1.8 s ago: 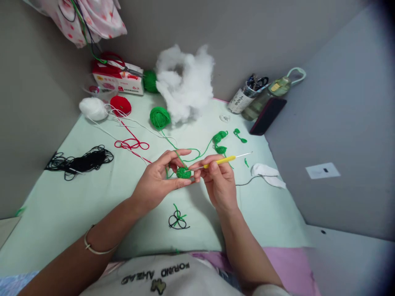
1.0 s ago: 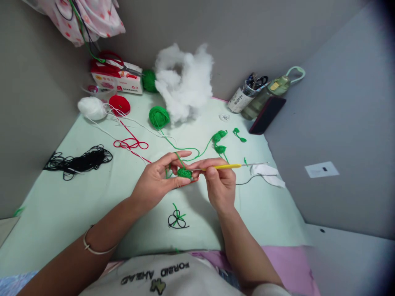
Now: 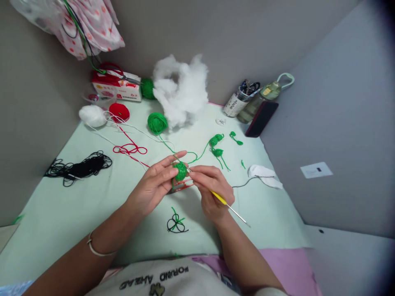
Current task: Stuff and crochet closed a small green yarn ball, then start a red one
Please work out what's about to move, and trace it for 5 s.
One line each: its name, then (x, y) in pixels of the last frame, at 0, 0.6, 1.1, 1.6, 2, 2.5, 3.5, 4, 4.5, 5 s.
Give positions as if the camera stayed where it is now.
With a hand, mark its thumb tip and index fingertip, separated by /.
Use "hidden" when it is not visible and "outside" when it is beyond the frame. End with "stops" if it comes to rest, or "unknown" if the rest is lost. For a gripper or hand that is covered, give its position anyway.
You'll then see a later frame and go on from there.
small green crocheted ball: (180, 171) (176, 172) (178, 169) (175, 170) (188, 177) stops
yellow-handled crochet hook: (218, 197) (220, 168) (224, 171) (222, 170) (221, 170) (213, 173) (228, 167) (229, 166) (227, 166) (225, 164)
left hand: (180, 169)/(187, 153) (176, 164)/(188, 157) (177, 165)/(184, 156) (180, 170)/(184, 155) (187, 180)/(192, 162) (191, 185)/(189, 156) (189, 178)/(190, 160) (188, 178)/(190, 160) (188, 178)/(190, 160) (188, 179)/(188, 156)
right hand: (196, 181)/(192, 175) (210, 166)/(203, 167) (210, 167)/(203, 168) (207, 168)/(201, 168) (205, 169)/(199, 168) (195, 172)/(189, 169) (218, 164)/(206, 168) (221, 163)/(208, 168) (218, 162)/(206, 169) (217, 162)/(206, 168)

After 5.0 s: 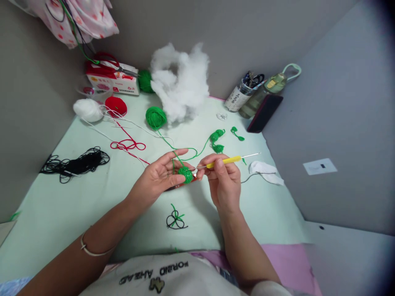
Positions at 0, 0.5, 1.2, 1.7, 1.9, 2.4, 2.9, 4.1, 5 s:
small green crocheted ball: (186, 174) (184, 173) (184, 173) (186, 176) (184, 172) (183, 172) (181, 174) (178, 171) (179, 168)
yellow-handled crochet hook: (226, 161) (220, 173) (227, 168) (219, 178) (212, 191) (226, 179) (224, 161) (222, 174) (220, 190)
left hand: (187, 176)/(187, 152) (186, 177)/(178, 141) (184, 174)/(180, 146) (187, 177)/(185, 149) (186, 173)/(181, 147) (182, 170)/(184, 148) (181, 170)/(190, 155) (186, 177)/(181, 151) (182, 168)/(179, 148)
right hand: (217, 158)/(205, 164) (197, 172)/(192, 170) (211, 166)/(200, 170) (197, 171)/(187, 173) (191, 176)/(182, 171) (205, 172)/(198, 168) (213, 160)/(202, 166) (201, 171)/(191, 174) (195, 176)/(188, 172)

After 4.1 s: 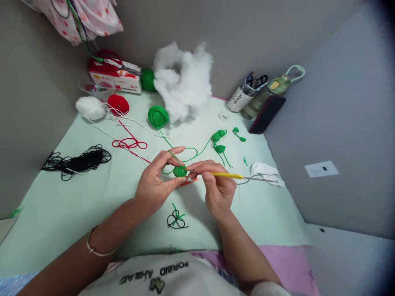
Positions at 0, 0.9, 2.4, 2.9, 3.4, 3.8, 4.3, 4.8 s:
yellow-handled crochet hook: (225, 175) (223, 190) (214, 209) (225, 192) (225, 193) (205, 211) (206, 194) (193, 204)
left hand: (188, 177)/(184, 151) (185, 168)/(182, 148) (185, 174)/(178, 147) (186, 174)/(177, 144) (185, 173)/(177, 148) (184, 172)/(178, 149) (178, 170)/(181, 151) (187, 172)/(176, 144)
right hand: (204, 172)/(195, 174) (198, 176)/(191, 172) (191, 187)/(183, 179) (200, 179)/(190, 174) (200, 179)/(190, 176) (186, 185)/(178, 179) (187, 179)/(177, 173) (184, 182)/(173, 178)

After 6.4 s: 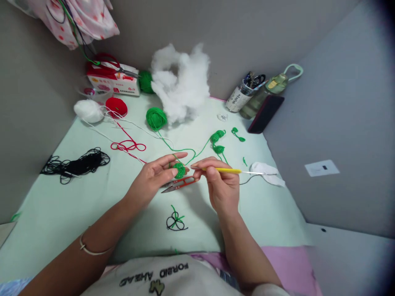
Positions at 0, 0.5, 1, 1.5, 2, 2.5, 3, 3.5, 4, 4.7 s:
small green crocheted ball: (180, 171) (183, 175) (189, 180) (185, 179) (183, 179) (184, 179) (179, 181) (182, 179) (178, 184) (181, 181)
yellow-handled crochet hook: (225, 170) (213, 177) (222, 177) (214, 174) (196, 200) (217, 169) (214, 177) (216, 171) (223, 169) (224, 169)
left hand: (179, 170)/(186, 155) (182, 170)/(188, 155) (189, 182)/(191, 155) (189, 180)/(185, 147) (184, 169)/(182, 150) (183, 173)/(188, 153) (183, 168)/(189, 157) (184, 171)/(183, 151) (182, 172)/(189, 158) (183, 169)/(186, 154)
right hand: (208, 166)/(200, 167) (192, 173)/(186, 167) (197, 171)/(191, 167) (192, 172)/(187, 169) (189, 179)/(178, 172) (201, 167)/(195, 168) (196, 172)/(188, 170) (197, 170)/(192, 168) (207, 167)/(200, 168) (206, 167)/(200, 167)

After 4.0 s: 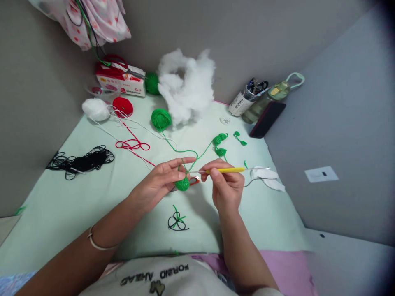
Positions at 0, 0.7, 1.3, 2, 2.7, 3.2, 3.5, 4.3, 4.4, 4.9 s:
small green crocheted ball: (183, 183) (185, 181) (183, 181) (191, 181) (189, 184) (186, 185) (181, 186) (180, 188) (177, 186) (173, 182)
yellow-handled crochet hook: (227, 170) (228, 171) (229, 168) (220, 174) (220, 182) (219, 172) (225, 167) (198, 194) (218, 180) (210, 169)
left hand: (187, 172)/(194, 159) (188, 169)/(190, 155) (188, 170)/(192, 156) (192, 172)/(192, 156) (191, 170)/(193, 156) (192, 171)/(193, 157) (191, 170)/(190, 155) (190, 169)/(192, 156) (189, 169)/(193, 158) (187, 166)/(182, 167)
right hand: (212, 168)/(205, 169) (211, 167)/(205, 168) (214, 165)/(207, 167) (201, 169)/(193, 168) (203, 172)/(194, 170) (201, 170)/(192, 169) (209, 167)/(200, 168) (191, 176)/(181, 174) (201, 172)/(192, 171) (197, 170)/(192, 165)

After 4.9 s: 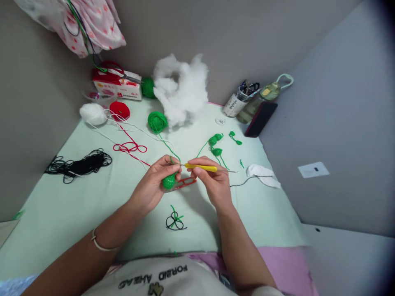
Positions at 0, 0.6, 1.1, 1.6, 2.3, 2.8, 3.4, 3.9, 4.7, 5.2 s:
small green crocheted ball: (169, 181) (138, 157) (152, 172) (152, 169) (149, 167) (164, 169) (163, 171) (179, 190) (177, 167) (178, 172)
yellow-handled crochet hook: (204, 168) (136, 177) (152, 192) (150, 189) (160, 176) (198, 159) (193, 167) (199, 159) (213, 153) (212, 153)
red thread snips: (183, 184) (179, 185) (179, 172) (183, 170) (175, 180) (185, 176) stops
left hand: (182, 166)/(177, 167) (130, 142)/(128, 150) (149, 159)/(145, 170) (149, 158)/(143, 169) (156, 149)/(154, 156) (182, 167)/(178, 170) (178, 167)/(179, 170) (183, 181)/(178, 185) (177, 158)/(184, 170) (180, 161)/(185, 172)
right hand: (192, 169)/(187, 164) (179, 192)/(178, 187) (178, 178)/(176, 171) (190, 166)/(181, 169) (178, 181)/(177, 168) (198, 161)/(193, 166) (182, 167)/(186, 182) (193, 156)/(197, 176) (208, 150)/(207, 165) (206, 151)/(206, 166)

